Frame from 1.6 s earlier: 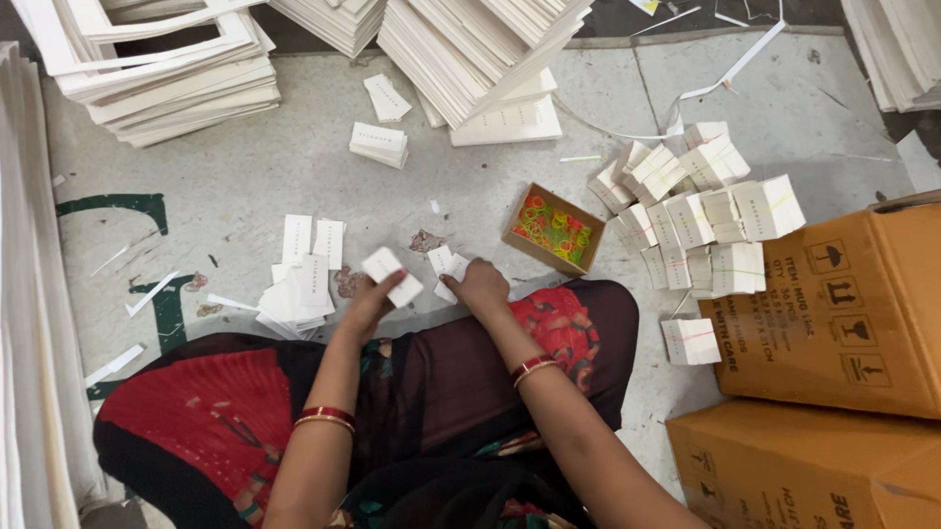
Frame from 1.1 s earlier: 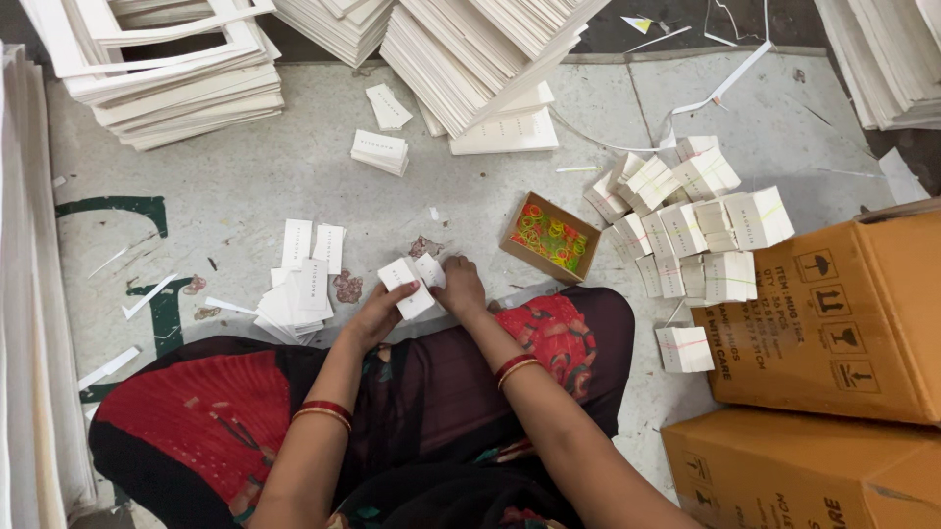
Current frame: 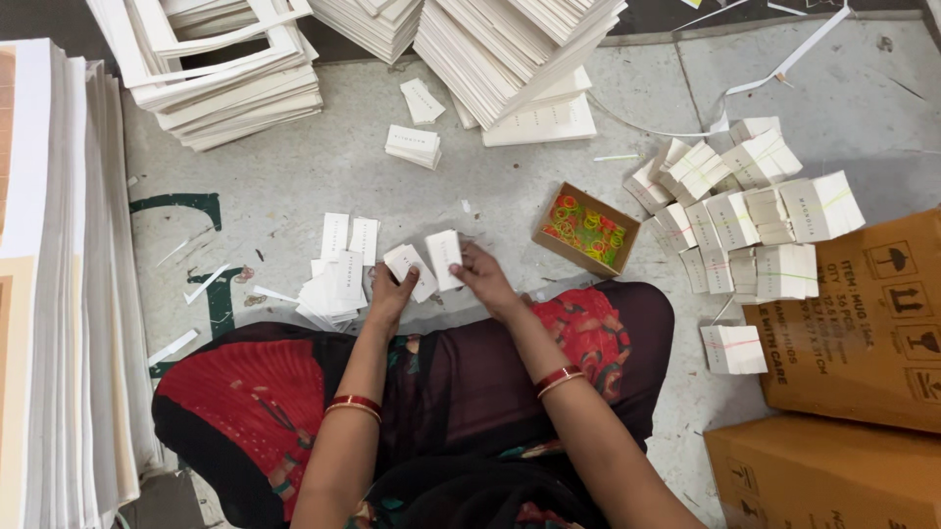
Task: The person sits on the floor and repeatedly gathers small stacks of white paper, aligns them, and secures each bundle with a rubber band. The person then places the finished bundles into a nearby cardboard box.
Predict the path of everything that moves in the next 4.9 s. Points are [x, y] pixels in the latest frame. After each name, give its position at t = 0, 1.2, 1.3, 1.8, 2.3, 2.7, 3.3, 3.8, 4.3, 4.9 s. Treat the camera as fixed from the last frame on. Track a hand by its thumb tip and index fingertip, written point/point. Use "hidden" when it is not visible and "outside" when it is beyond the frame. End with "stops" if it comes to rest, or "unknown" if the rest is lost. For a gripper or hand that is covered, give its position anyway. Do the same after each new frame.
thick stack of white paper tags: [409, 272] [423, 264] [427, 265] [402, 246] [264, 254] [306, 267] [313, 275] [311, 279] [301, 273] [306, 260]
small bunch of white paper tags: [341, 281] [341, 281] [341, 281] [341, 281] [341, 281] [360, 282] [354, 287] [343, 271] [412, 242] [449, 242]
left hand: [420, 262]/[407, 253] [446, 282]/[416, 240] [449, 286]/[417, 242] [420, 262]/[381, 227] [260, 243]/[266, 243] [306, 252]/[311, 268] [317, 260]/[326, 278] [315, 266]/[323, 277] [308, 262]/[298, 261] [318, 257]/[293, 246]
right hand: [448, 267]/[446, 246] [425, 278]/[439, 234] [440, 261]/[449, 230] [452, 242]/[435, 246] [356, 257]/[338, 227] [376, 277]/[380, 257] [355, 282]/[371, 267] [327, 281]/[356, 267] [416, 256]/[422, 233] [449, 253]/[450, 234]

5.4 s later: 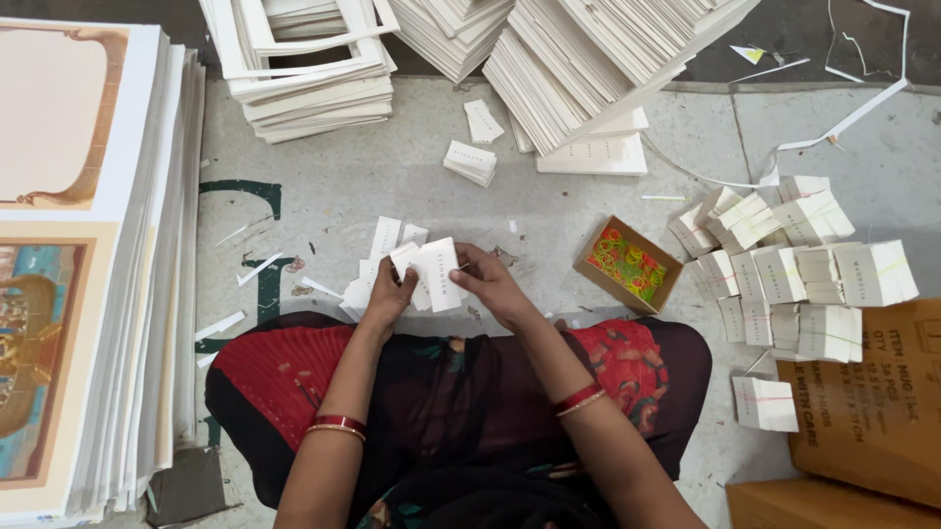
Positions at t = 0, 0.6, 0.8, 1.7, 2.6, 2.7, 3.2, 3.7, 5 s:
thick stack of white paper tags: [412, 272] [426, 265] [455, 261] [459, 274] [464, 279] [464, 280] [458, 285] [441, 274] [470, 316]
small bunch of white paper tags: [440, 273] [447, 279] [472, 283] hidden hidden hidden hidden hidden hidden
left hand: [416, 264]/[403, 253] [457, 289]/[422, 254] [483, 300]/[444, 239] [475, 313]/[451, 242] [476, 315]/[458, 250] [476, 317]/[458, 249] [472, 316]/[453, 253] [457, 295]/[439, 262] [465, 336]/[480, 302]
right hand: [451, 276]/[444, 253] [458, 291]/[461, 265] [480, 295]/[487, 274] [483, 276]/[477, 248] [489, 263]/[474, 244] [495, 263]/[477, 244] [482, 263]/[453, 255] [627, 241]/[621, 237] [587, 280]/[586, 278]

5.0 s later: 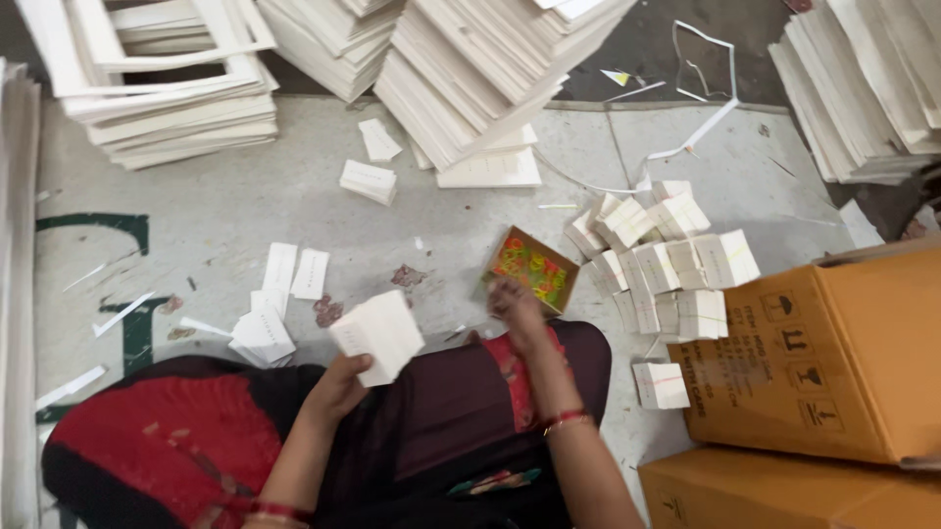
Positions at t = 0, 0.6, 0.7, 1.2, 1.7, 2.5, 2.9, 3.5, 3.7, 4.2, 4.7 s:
thick stack of white paper tags: [378, 336] [404, 343] [406, 351] [423, 381] [434, 390] [410, 359] [405, 374] [443, 407] [453, 392] [454, 372] [443, 367]
yellow-green rubber band: hidden hidden hidden hidden [446, 348] [452, 355] [454, 363] [446, 384] [443, 389] [456, 380] [446, 356]
left hand: [373, 358]/[389, 321] [401, 370]/[406, 318] [401, 377]/[410, 326] [415, 419]/[430, 345] [437, 419]/[444, 360] [382, 370]/[420, 346] [385, 409]/[417, 345] [442, 459]/[439, 359] [463, 434]/[441, 354] [477, 408]/[436, 337] [466, 396]/[425, 342]
right hand: [493, 287]/[492, 286] [434, 318]/[429, 321] [434, 318]/[424, 323] [473, 326]/[478, 336] [464, 331]/[440, 335] [520, 326]/[503, 358] [555, 319]/[476, 333] [501, 326]/[443, 361] [454, 368]/[442, 367] [476, 384]/[477, 363] [479, 389]/[478, 379]

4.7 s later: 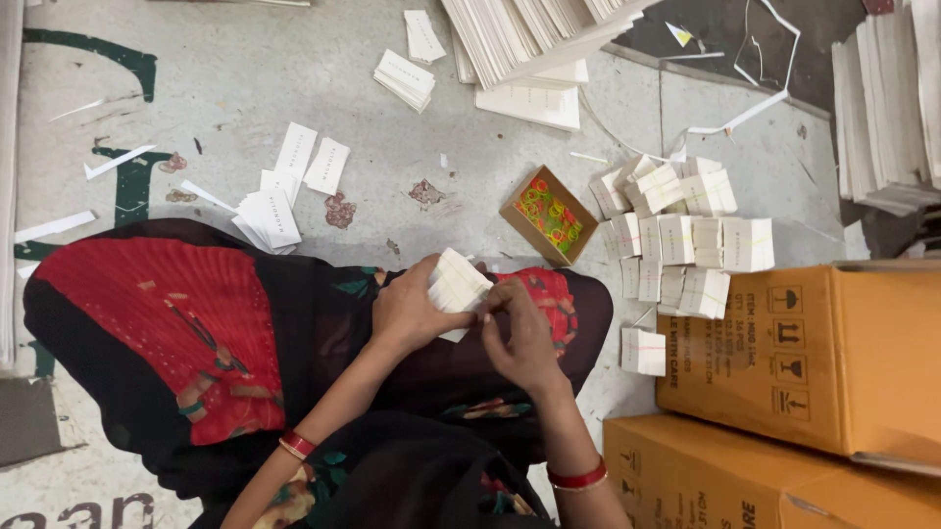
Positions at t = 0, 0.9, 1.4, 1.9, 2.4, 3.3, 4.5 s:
thick stack of white paper tags: [457, 287] [431, 246] [427, 206] [423, 209] [399, 212] [395, 217] [665, 358]
yellow-green rubber band: [460, 278] [426, 239] [429, 204] [416, 208] [404, 212] hidden hidden
left hand: [473, 320]/[440, 260] [443, 274]/[406, 206] [437, 235]/[409, 167] [431, 231]/[412, 181] [338, 181]/[328, 169] [348, 179]/[338, 165] [330, 178]/[320, 148]
right hand: [490, 315]/[493, 304] [461, 294]/[459, 278] [484, 234]/[487, 222] [489, 195]/[481, 178] [471, 199]/[450, 181] [402, 236]/[413, 181] [637, 307]/[678, 319]

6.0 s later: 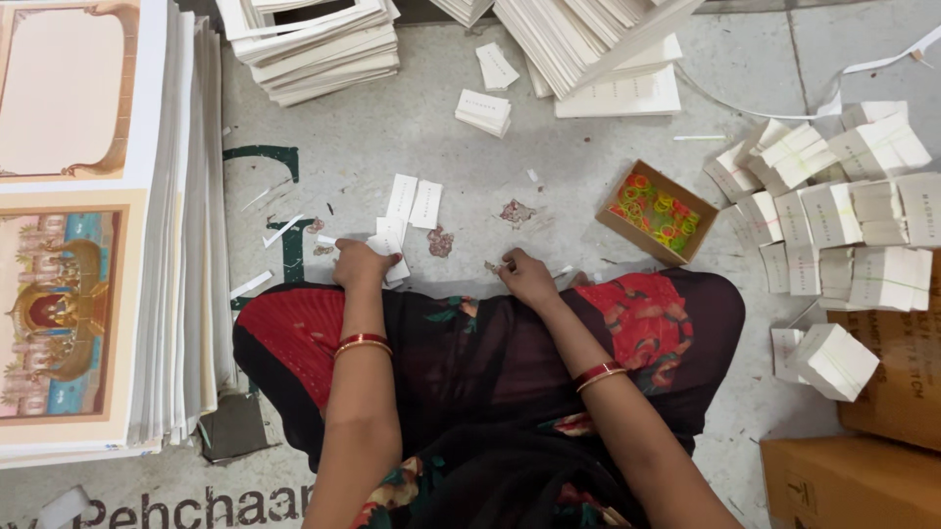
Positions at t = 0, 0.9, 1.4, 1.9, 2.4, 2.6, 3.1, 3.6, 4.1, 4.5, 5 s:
loose bunch of white paper tags: [387, 254] [385, 246] [391, 250] [421, 243] [446, 273] [450, 283] [464, 272] [445, 255] [449, 249] [434, 241] [415, 224]
left hand: [401, 258]/[340, 247] [391, 251]/[354, 225] [404, 260]/[372, 239] [418, 269]/[405, 243] [439, 299]/[439, 263] [438, 307]/[451, 280] [469, 288]/[466, 257] [454, 255]/[446, 237] [459, 251]/[458, 232] [442, 241]/[443, 227] [435, 224]/[431, 217]
right hand: [497, 267]/[506, 257] [495, 267]/[506, 256] [494, 267]/[504, 256] [482, 256]/[490, 245] [468, 239]/[463, 240] [471, 256]/[459, 258] [510, 232]/[518, 222] [530, 227]/[538, 220] [458, 254]/[472, 235] [461, 241]/[462, 239] [447, 220]/[465, 213]

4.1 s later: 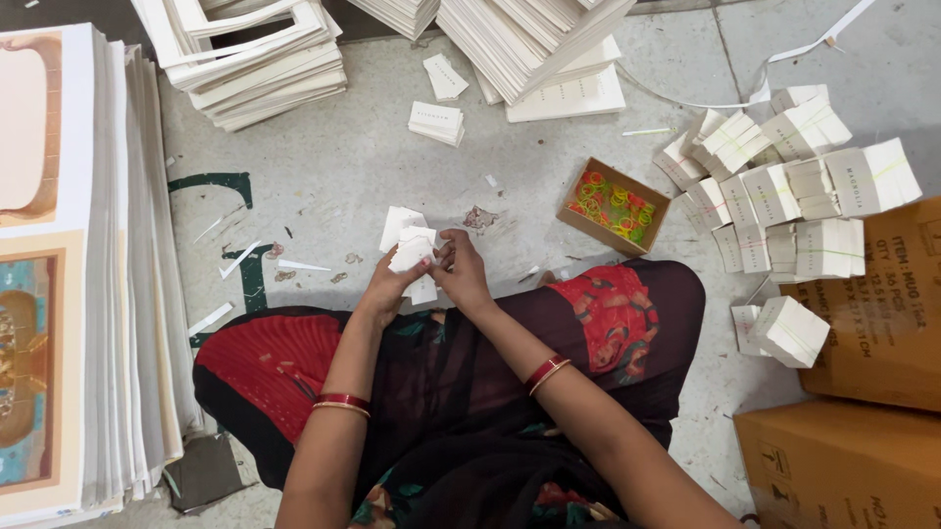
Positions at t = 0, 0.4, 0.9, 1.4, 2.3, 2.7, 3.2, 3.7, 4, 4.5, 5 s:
loose bunch of white paper tags: [416, 259] [402, 253] [385, 239] [386, 245] [383, 244] [389, 228] [414, 239] [409, 245] [413, 235] [402, 224] [389, 217]
flat pile of white paper tags: [401, 223] [401, 223] [383, 219] [381, 212] [401, 219] hidden hidden hidden hidden hidden hidden
left hand: [427, 259]/[424, 241] [409, 252]/[408, 237] [400, 235]/[396, 228] [396, 237]/[401, 230] [386, 224]/[394, 223] [415, 240]/[404, 217] [434, 251]/[422, 226] [429, 249]/[424, 224] [434, 244]/[424, 229] [403, 212]/[400, 208] [379, 201]/[388, 197]
right hand: [426, 263]/[439, 242] [427, 250]/[429, 247] [412, 230]/[429, 221] [405, 235]/[424, 218] [424, 226]/[429, 204] [410, 253]/[420, 215] [426, 269]/[431, 215] [419, 281]/[416, 219] [427, 253]/[421, 204] [433, 101]/[446, 85] [422, 137]/[442, 120]

